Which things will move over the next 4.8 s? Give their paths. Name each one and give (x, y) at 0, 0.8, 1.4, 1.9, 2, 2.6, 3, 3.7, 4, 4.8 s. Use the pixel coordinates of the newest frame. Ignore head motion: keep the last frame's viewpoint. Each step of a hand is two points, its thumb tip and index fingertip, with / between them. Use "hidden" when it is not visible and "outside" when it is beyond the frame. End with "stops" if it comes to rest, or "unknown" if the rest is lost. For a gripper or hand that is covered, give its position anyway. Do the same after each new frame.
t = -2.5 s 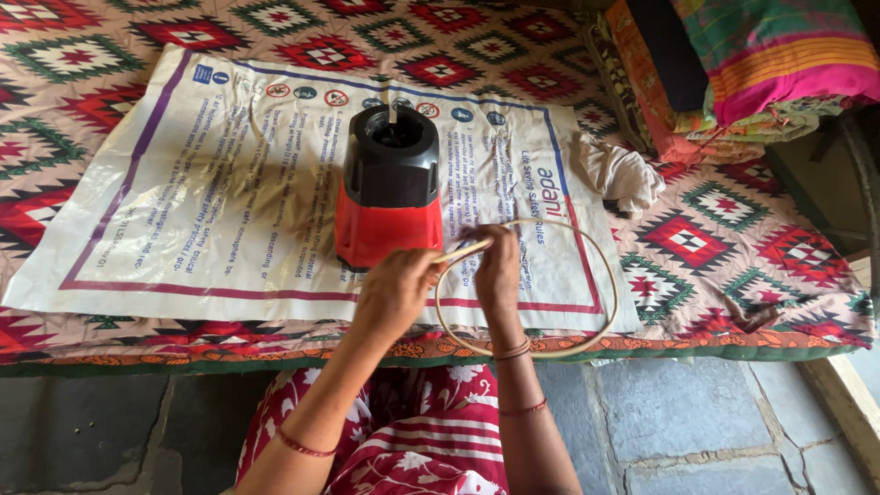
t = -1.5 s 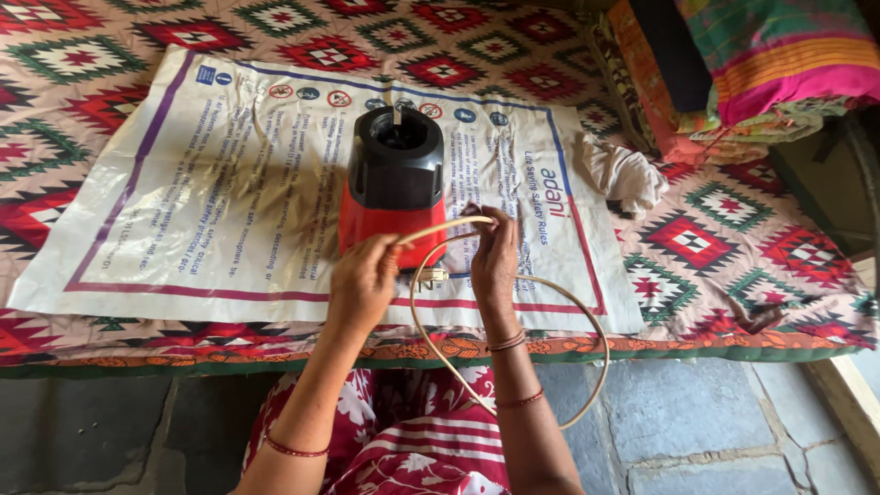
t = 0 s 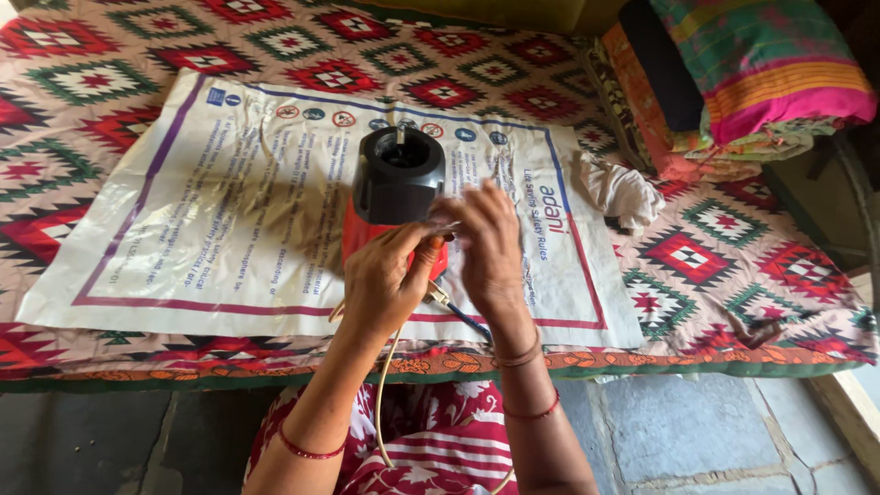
cream power cord with plug: (392, 346) (446, 234) (425, 190) (299, 264) (302, 242) (302, 206) (272, 210) (264, 214) (270, 200) (283, 190)
small pink-brown patterned rag: (443, 224) (463, 215) (543, 36) (439, 209) (468, 211) (436, 234) (456, 233) (474, 226) (479, 239) (477, 246)
left hand: (440, 234)/(433, 225) (417, 240)/(423, 240) (359, 218)/(377, 215) (434, 231)/(422, 205) (433, 246)/(428, 231) (405, 248)/(413, 238) (428, 256)/(433, 237) (455, 273)/(450, 251) (445, 266)/(450, 253) (442, 283)/(455, 277)
right hand: (467, 226)/(457, 206) (478, 220)/(469, 216) (578, 39)/(571, 13) (454, 218)/(443, 199) (470, 216)/(467, 206) (446, 238)/(437, 223) (466, 240)/(452, 227) (483, 227)/(475, 220) (482, 250)/(475, 227) (482, 253)/(476, 240)

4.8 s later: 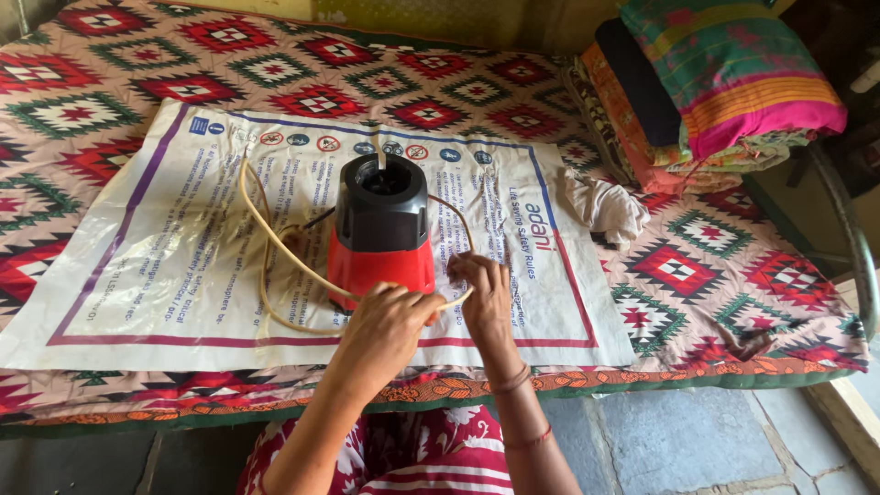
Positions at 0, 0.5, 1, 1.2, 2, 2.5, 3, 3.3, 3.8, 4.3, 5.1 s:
cream power cord with plug: (261, 223) (243, 229) (263, 228) (246, 235) (203, 232) (194, 235) (200, 227) (204, 232) (194, 261) (198, 263) (198, 274)
small pink-brown patterned rag: (461, 268) (470, 263) (471, 266) (470, 273) (456, 286) (455, 280) (489, 301) (507, 256) (439, 291) (508, 273) (473, 213)
left hand: (424, 308)/(438, 301) (431, 323)/(434, 302) (398, 330)/(417, 322) (407, 327)/(416, 313) (386, 336)/(399, 320) (413, 328)/(424, 309) (408, 309)/(416, 291) (409, 325)/(427, 308) (434, 328)/(435, 310) (439, 337)/(451, 310) (447, 260)/(452, 228)
right hand: (466, 276)/(458, 262) (468, 265)/(462, 253) (474, 272)/(472, 260) (470, 274)/(467, 266) (462, 289)/(455, 279) (464, 289)/(459, 271) (512, 289)/(502, 289) (523, 251)/(515, 246) (444, 284)/(439, 283) (525, 256)/(517, 252) (475, 237)/(482, 224)

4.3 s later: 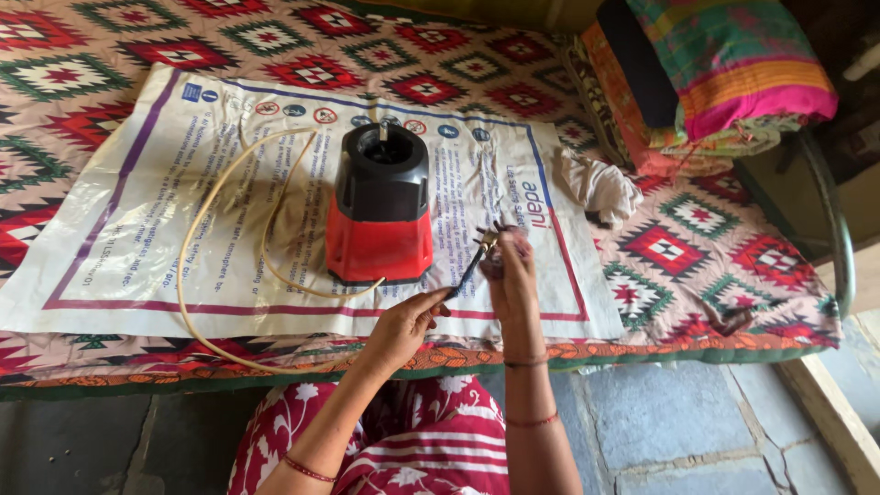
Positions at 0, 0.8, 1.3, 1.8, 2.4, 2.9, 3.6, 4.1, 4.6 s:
cream power cord with plug: (190, 231) (191, 241) (205, 226) (204, 233) (206, 229) (210, 230) (214, 233) (223, 237) (221, 240)
small pink-brown patterned rag: (503, 250) (472, 186) (457, 217) (478, 220) (476, 218) (447, 257) (504, 223) (448, 262) (473, 250)
left hand: (433, 312)/(446, 286) (444, 234)/(450, 203) (438, 260)/(443, 227) (443, 256)/(443, 229) (438, 261)/(444, 239) (421, 258)/(433, 231) (419, 250)/(417, 228) (430, 248)/(422, 237) (425, 253)/(423, 244)
right hand: (520, 233)/(512, 229) (474, 211)/(481, 198) (454, 234)/(455, 227) (477, 218)/(481, 200) (492, 213)/(474, 208) (470, 246)/(448, 229) (514, 231)/(511, 213) (494, 248)/(473, 231) (494, 236)/(494, 241)

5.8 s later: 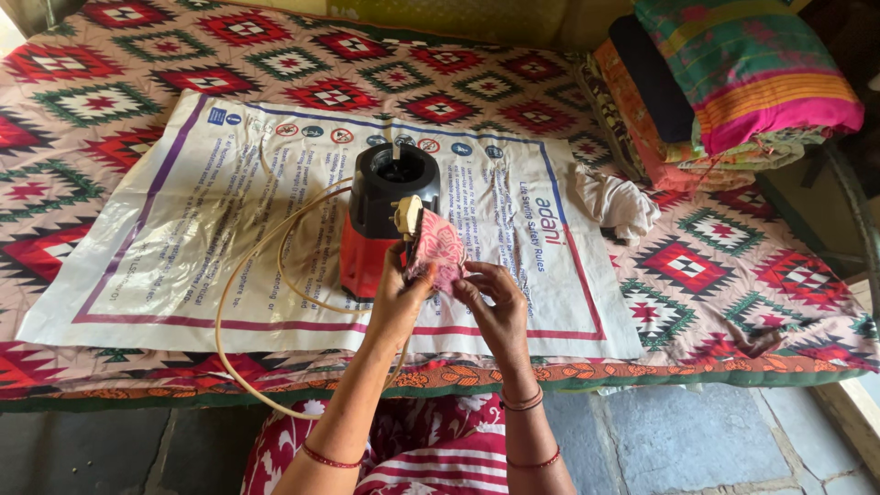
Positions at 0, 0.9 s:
small pink-brown patterned rag: (439, 252) (431, 317)
left hand: (433, 266)/(419, 244) (430, 264)/(398, 244)
right hand: (457, 289)/(463, 269) (493, 268)/(479, 279)

